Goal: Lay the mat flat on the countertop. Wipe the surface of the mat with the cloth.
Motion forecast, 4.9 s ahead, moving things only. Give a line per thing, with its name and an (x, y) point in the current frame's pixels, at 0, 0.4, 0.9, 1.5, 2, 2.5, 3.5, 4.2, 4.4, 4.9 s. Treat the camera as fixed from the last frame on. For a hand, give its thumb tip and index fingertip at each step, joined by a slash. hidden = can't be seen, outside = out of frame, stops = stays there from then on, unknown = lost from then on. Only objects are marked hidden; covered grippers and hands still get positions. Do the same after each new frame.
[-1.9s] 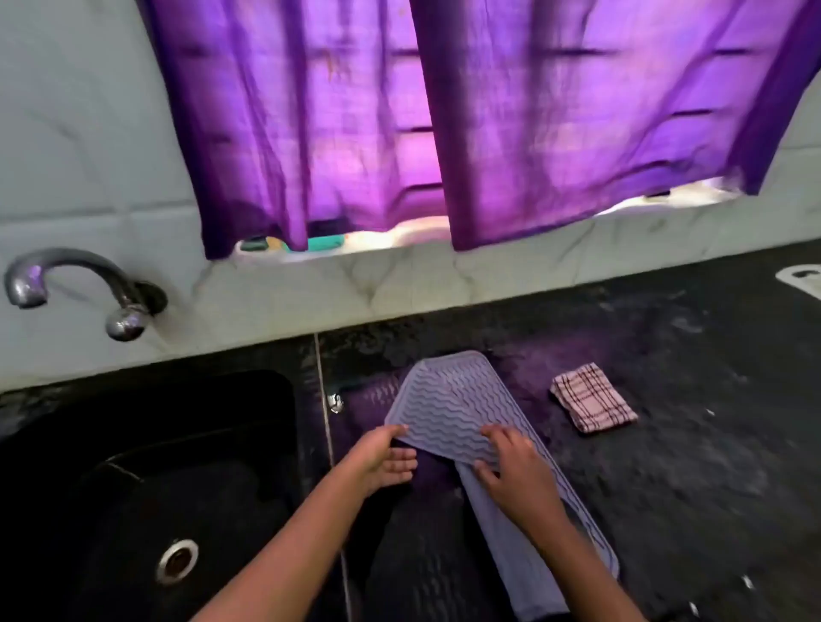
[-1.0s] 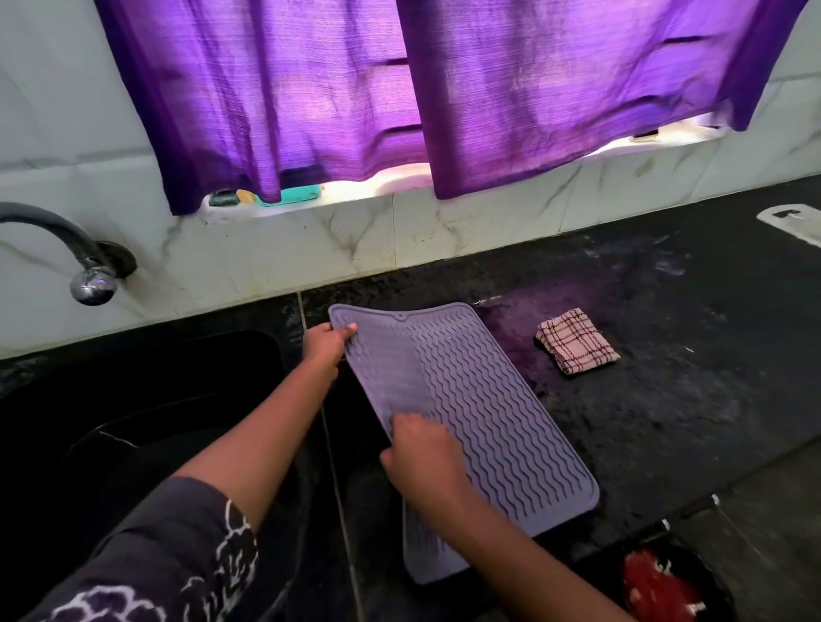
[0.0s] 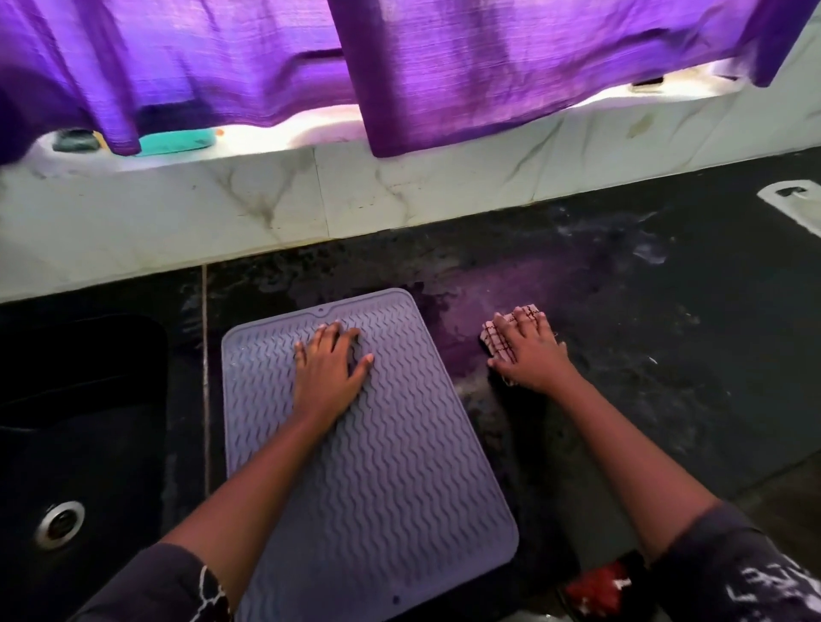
pink checkered cloth: (513, 333) (467, 284) (376, 310) (388, 323) (384, 320) (398, 347) (387, 301) (397, 323) (413, 369) (415, 375)
left hand: (368, 352)/(353, 327) (364, 345)/(345, 319) (344, 343)/(332, 314) stops
right hand: (492, 360)/(501, 314) (465, 279)/(464, 277) (362, 343)/(348, 305) (361, 340)/(383, 308) (363, 338)/(371, 305) (387, 387)/(393, 352) (374, 315)/(382, 292) (385, 339)/(391, 317) (400, 394)/(406, 371) (406, 396)/(409, 377)

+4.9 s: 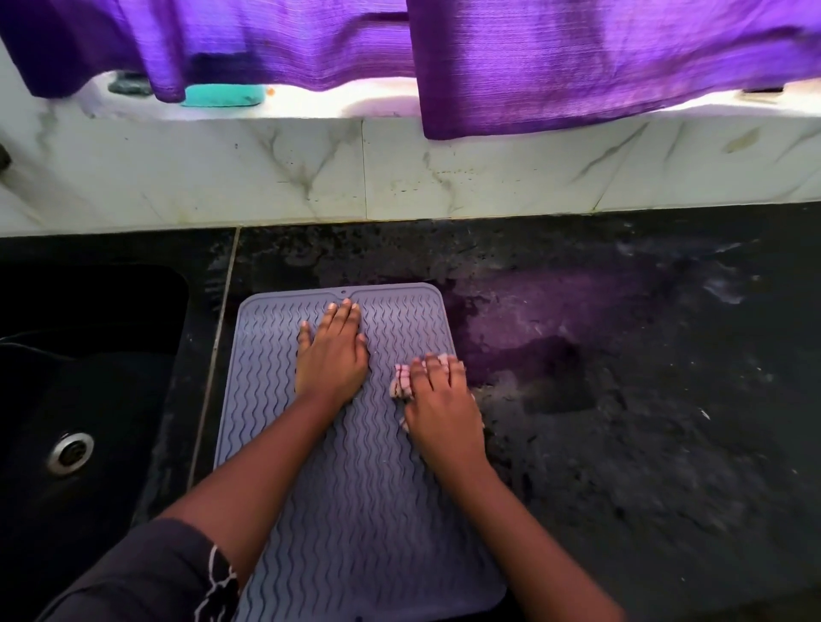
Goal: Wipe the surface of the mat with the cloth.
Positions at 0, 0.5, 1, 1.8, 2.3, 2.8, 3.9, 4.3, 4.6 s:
pink checkered cloth: (425, 381) (427, 397) (418, 394) (442, 475) (447, 528) (443, 515) (390, 566) (460, 534) (429, 550)
left hand: (359, 331)/(351, 300) (360, 332)/(352, 300) (368, 415)/(352, 368) (368, 415)/(352, 368) (368, 456)/(352, 404) stops
right hand: (412, 400)/(420, 379) (415, 416)/(422, 389) (401, 410)/(411, 376) (434, 472)/(435, 427) (434, 575)/(439, 510) (434, 537)/(436, 486) (374, 597)/(365, 542) (452, 556)/(469, 501) (424, 579)/(427, 528)

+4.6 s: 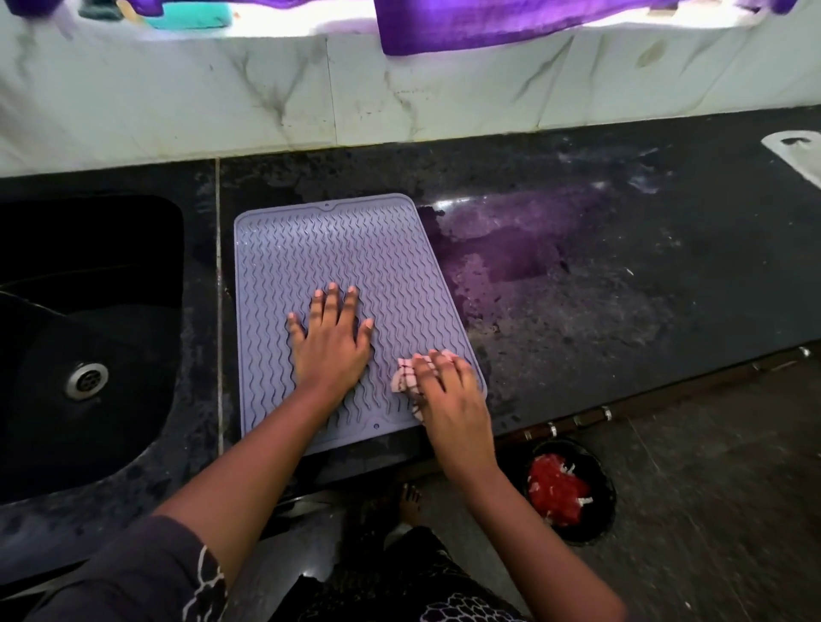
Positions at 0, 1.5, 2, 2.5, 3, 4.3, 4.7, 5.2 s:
pink checkered cloth: (426, 377) (355, 229) (357, 231) (355, 222) (368, 216) (371, 298) (368, 279) (364, 287)
left hand: (368, 317)/(349, 283) (314, 236)/(297, 213) (315, 237)/(298, 214) (316, 237)/(298, 214) (316, 238)/(299, 214) (315, 239)/(298, 216) (328, 294)/(312, 260) (326, 310)/(311, 274)
right hand: (424, 400)/(423, 361) (349, 235)/(351, 215) (349, 245)/(353, 214) (347, 227)/(351, 213) (362, 217)/(365, 199) (362, 313)/(366, 277) (364, 285)/(363, 257) (359, 295)/(357, 265)

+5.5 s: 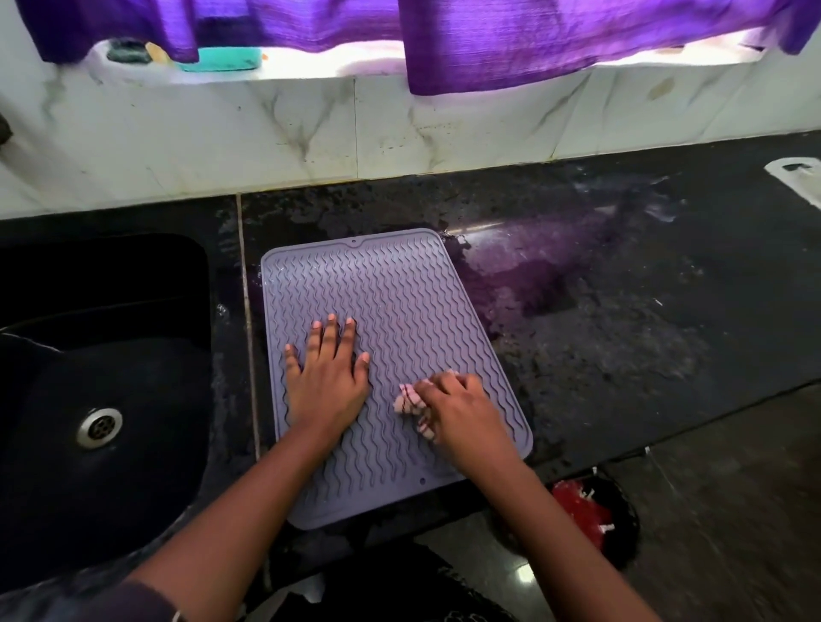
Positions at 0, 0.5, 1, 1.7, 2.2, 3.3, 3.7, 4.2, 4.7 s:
pink checkered cloth: (423, 403) (422, 401) (412, 382) (438, 441) (459, 455) (438, 438) (465, 484) (342, 197) (338, 249)
left hand: (363, 351)/(345, 314) (363, 351)/(347, 315) (364, 350)/(345, 315) (363, 350)/(345, 315) (363, 349)/(345, 314) (363, 349)/(345, 315) (357, 346)/(341, 314) (303, 284)/(292, 259) (301, 279)/(292, 256)
right hand: (423, 412)/(414, 371) (421, 414)/(418, 372) (416, 385)/(406, 356) (436, 449)/(433, 408) (441, 456)/(436, 397) (417, 461)/(427, 404) (443, 484)/(428, 422) (347, 216)/(353, 200) (311, 269)/(322, 234)

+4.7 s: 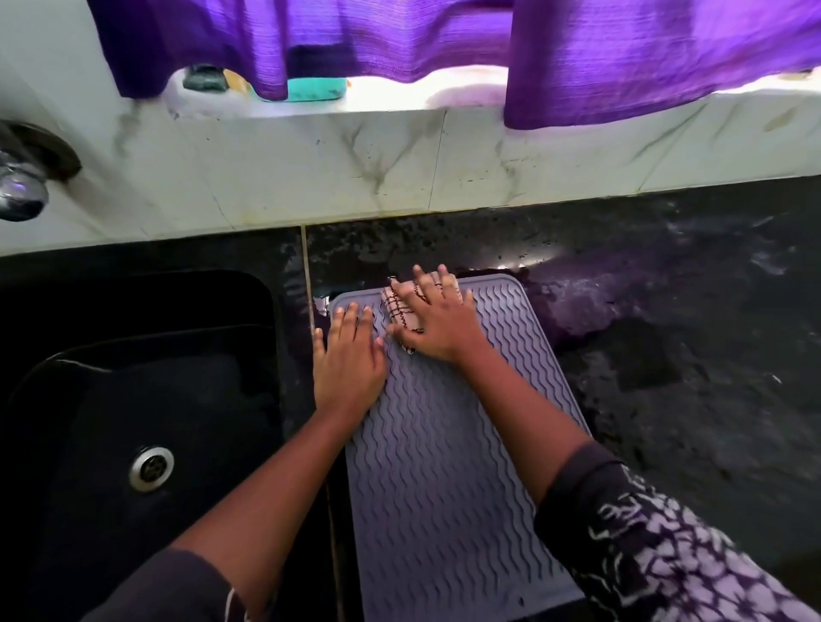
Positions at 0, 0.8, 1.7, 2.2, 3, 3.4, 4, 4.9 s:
pink checkered cloth: (416, 303) (421, 320) (433, 322) (427, 317) (433, 350) (439, 356) (442, 375) (472, 514)
left hand: (376, 337)/(365, 306) (375, 335)/(365, 305) (375, 336)/(364, 304) (375, 335)/(364, 304) (376, 336)/(366, 304) (376, 336)/(365, 305) (385, 398)/(373, 357) (385, 406)/(372, 367)
right hand: (388, 326)/(397, 282) (399, 337)/(412, 301) (419, 326)/(430, 301) (414, 324)/(424, 299) (416, 371)/(428, 334) (416, 377)/(428, 340) (428, 399)/(435, 359) (467, 507)/(458, 467)

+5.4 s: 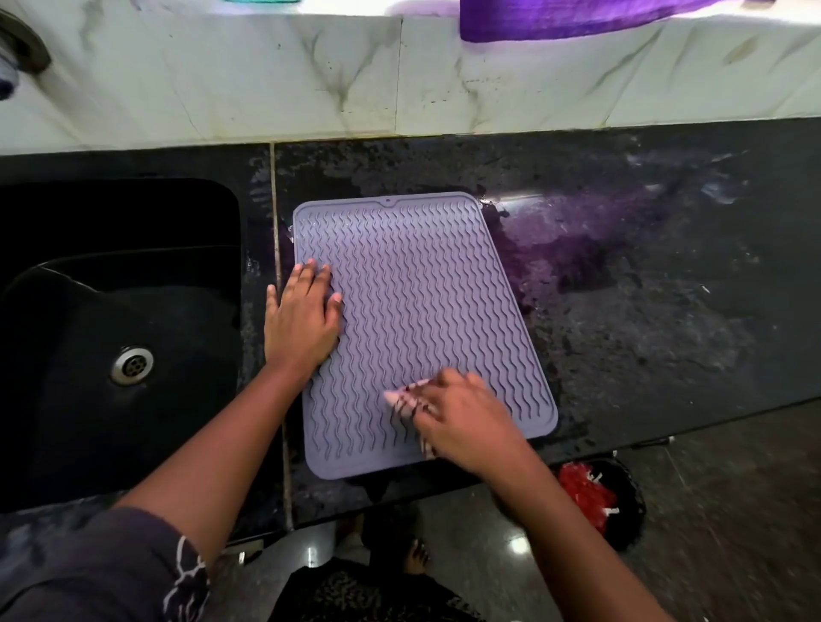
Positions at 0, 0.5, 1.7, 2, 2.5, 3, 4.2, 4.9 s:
pink checkered cloth: (417, 405) (428, 427) (388, 461) (313, 443) (337, 213) (321, 209) (322, 233) (320, 264)
left hand: (335, 292)/(324, 261) (325, 292)/(315, 264) (304, 331)/(312, 295) (305, 324)/(310, 294) (303, 257)/(288, 217) (273, 250)/(285, 217) (273, 221)/(291, 202) (274, 225)/(295, 204)
right hand: (408, 400)/(408, 371) (424, 454)/(412, 415) (371, 520)/(391, 488) (301, 431)/(314, 405) (317, 211)/(326, 200) (303, 220)/(307, 208) (296, 245)/(306, 220) (297, 273)/(310, 247)

